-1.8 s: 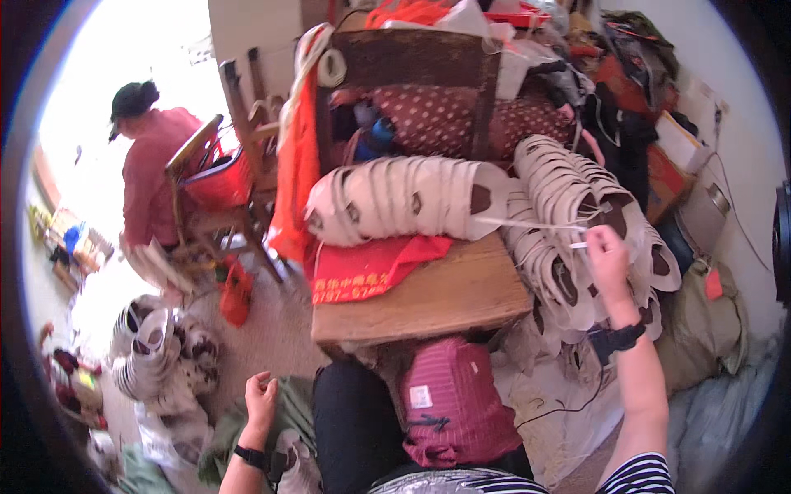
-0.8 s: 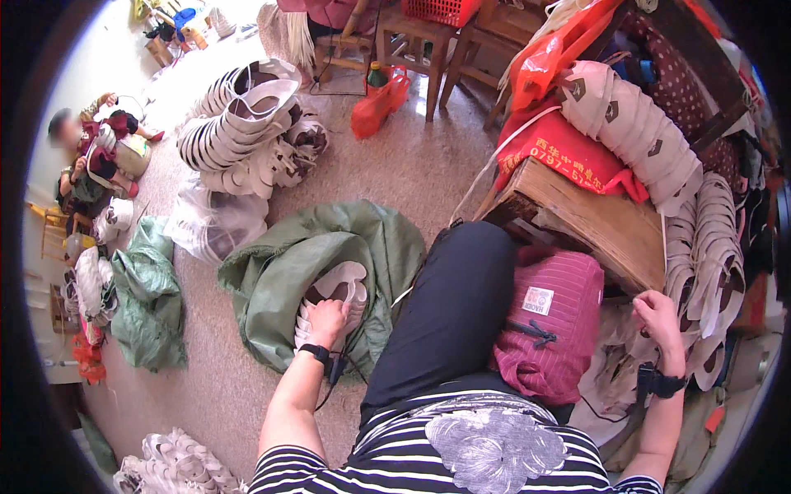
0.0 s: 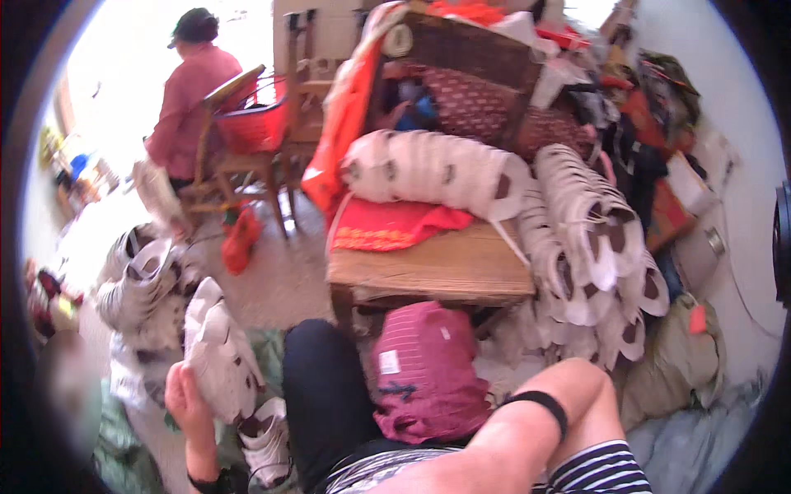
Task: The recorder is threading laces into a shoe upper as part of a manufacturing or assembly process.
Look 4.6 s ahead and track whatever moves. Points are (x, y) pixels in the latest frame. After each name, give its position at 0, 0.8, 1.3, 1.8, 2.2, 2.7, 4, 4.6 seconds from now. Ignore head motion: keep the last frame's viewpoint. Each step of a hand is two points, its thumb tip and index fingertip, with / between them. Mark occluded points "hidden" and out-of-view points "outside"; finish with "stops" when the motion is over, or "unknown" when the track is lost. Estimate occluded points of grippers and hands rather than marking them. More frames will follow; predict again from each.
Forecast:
white shoe upper: (220, 352) (344, 411) (394, 376) (472, 350) (478, 359) (491, 341) (452, 353) (433, 355)
left hand: (186, 367)/(197, 375) (390, 427)/(377, 409) (378, 375)/(366, 331) (451, 356)/(447, 301) (479, 343)/(458, 291) (487, 333)/(457, 291) (445, 367)/(432, 323) (427, 368)/(409, 333)
right hand: outside (373, 424)/(366, 417) (416, 359)/(405, 361) (507, 349)/(491, 344) (517, 323)/(518, 306) (513, 299)/(498, 293) (490, 398)/(485, 401) (504, 416)/(509, 411)

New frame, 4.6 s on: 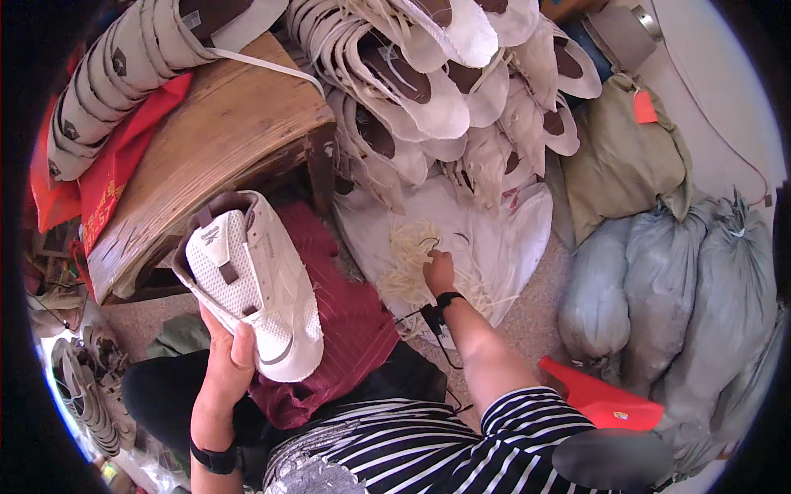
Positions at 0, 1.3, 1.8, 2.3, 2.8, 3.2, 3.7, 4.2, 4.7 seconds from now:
white shoe upper: (253, 287) (240, 299) (240, 299) (240, 299) (240, 299) (237, 300) (234, 298) (234, 292) (235, 289)
white flat shoelace: hidden (336, 265) (352, 276) (278, 339) (272, 330) (268, 298) (269, 299) (264, 303) (264, 303)
left hand: (244, 322)/(209, 282) (206, 382)/(230, 387) (172, 390)/(194, 398) (275, 356)/(284, 363) (278, 341)/(283, 345) (260, 318)/(252, 300) (267, 321)/(259, 296) (271, 322)/(259, 299) (266, 317)/(253, 299)
right hand: (426, 263)/(429, 253) (511, 143)/(501, 134) (554, 165)/(555, 164) (299, 345)/(290, 339) (304, 344)/(267, 330) (289, 292)/(294, 287) (284, 292)/(287, 286) (273, 304)/(278, 296) (274, 303)/(273, 291)

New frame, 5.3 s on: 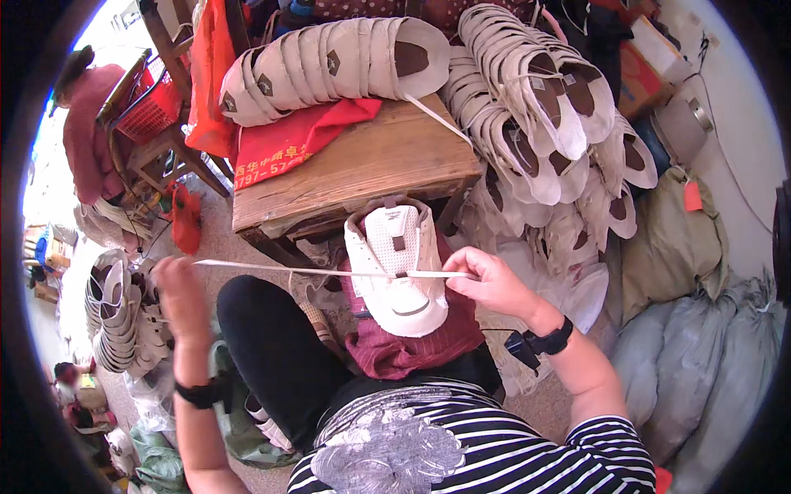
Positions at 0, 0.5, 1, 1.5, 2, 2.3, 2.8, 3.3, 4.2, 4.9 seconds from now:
white flat shoelace: (371, 274) (396, 279) (423, 272) (403, 278) (397, 277) (385, 279) (382, 288) (392, 277) (384, 273) (377, 276)
left hand: (187, 270)/(184, 263) (147, 311)/(151, 303) (343, 261)/(353, 256) (378, 285)/(378, 294) (382, 280)/(384, 294) (374, 276)/(365, 285) (367, 284)/(374, 266) (369, 288)/(367, 275) (379, 261)/(363, 267) (370, 267)/(363, 267)
right hand: (450, 280)/(449, 278) (515, 289)/(512, 290) (599, 311)/(598, 310) (456, 268)/(453, 264) (423, 273)/(429, 266) (414, 278)/(411, 255) (396, 268)/(393, 254) (411, 264)/(400, 256) (406, 266)/(399, 256) (387, 253)/(392, 251)

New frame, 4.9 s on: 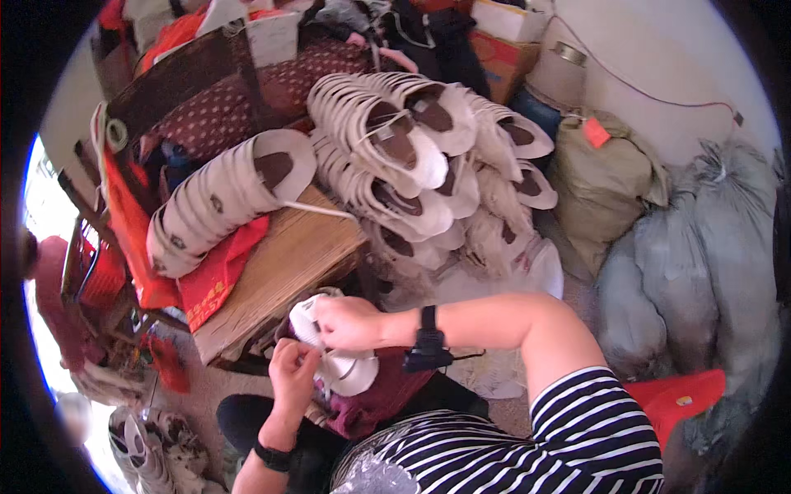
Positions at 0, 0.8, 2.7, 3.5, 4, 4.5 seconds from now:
white flat shoelace: (326, 358) (321, 363) (329, 348) (332, 345) (330, 347) (274, 336)
left hand: (317, 353)/(312, 355) (306, 332)/(297, 317) (330, 372)/(323, 370) (329, 372)/(321, 365) (316, 363)/(312, 367) (203, 304)/(225, 347)
right hand: (326, 337)/(330, 333) (309, 326)/(306, 325) (363, 348)/(360, 340) (382, 342)/(383, 336) (380, 337)/(380, 331) (377, 397)/(367, 394)

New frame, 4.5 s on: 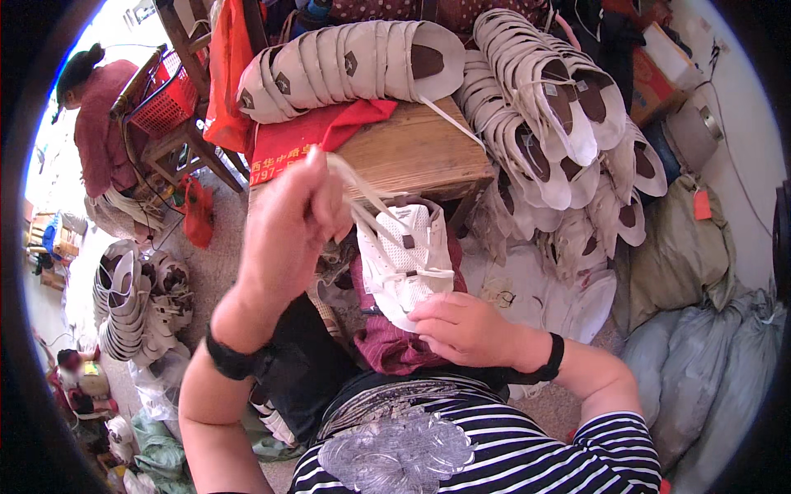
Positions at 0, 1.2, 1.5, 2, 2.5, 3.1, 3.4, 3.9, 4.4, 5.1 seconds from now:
white shoe upper: (407, 262) (408, 265) (408, 265) (408, 265) (408, 265) (412, 267) (412, 265) (413, 267) (412, 282) (412, 268)
white flat shoelace: (383, 225) (407, 261) (406, 261) (411, 263) (407, 267) (410, 267) (408, 264) (409, 259) (374, 279) (400, 266)
left hand: (308, 147)/(309, 211) (151, 279)/(153, 273) (187, 253)/(188, 239) (364, 257)/(382, 268) (382, 276)/(387, 293) (375, 264)/(381, 243) (379, 272)/(377, 257) (396, 249)/(397, 258) (388, 183)/(410, 193) (368, 180)/(371, 250)
right hand: (431, 339)/(424, 331) (612, 198)/(609, 190) (606, 215)/(602, 206) (447, 254)/(447, 258) (434, 258)/(442, 258) (440, 253)/(428, 234) (444, 262)/(438, 245) (417, 245)/(421, 250) (377, 259)/(384, 275) (435, 270)/(434, 261)

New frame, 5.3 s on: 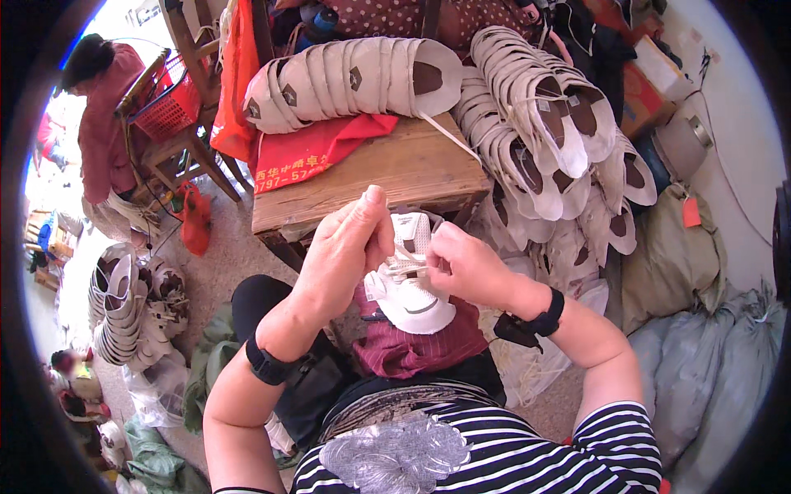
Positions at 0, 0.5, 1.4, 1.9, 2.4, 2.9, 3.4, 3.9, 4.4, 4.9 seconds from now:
white flat shoelace: (403, 269) (414, 270) (373, 227) (407, 257) (407, 259) (409, 268) stops
left hand: (369, 189)/(370, 251) (391, 192)/(397, 263) (252, 172)/(279, 168) (192, 239)/(198, 232) (230, 234)/(237, 226) (376, 267)/(386, 280) (376, 266)/(382, 285) (384, 264)/(371, 270) (377, 262)/(378, 243) (385, 254)/(375, 257)
right hand: (432, 272)/(437, 263) (434, 275)/(443, 268) (428, 221)/(419, 229) (538, 176)/(535, 184) (584, 203)/(580, 203) (442, 256)/(443, 261) (438, 255)/(441, 257) (439, 250)/(426, 223) (430, 260)/(431, 251) (405, 240)/(408, 233)

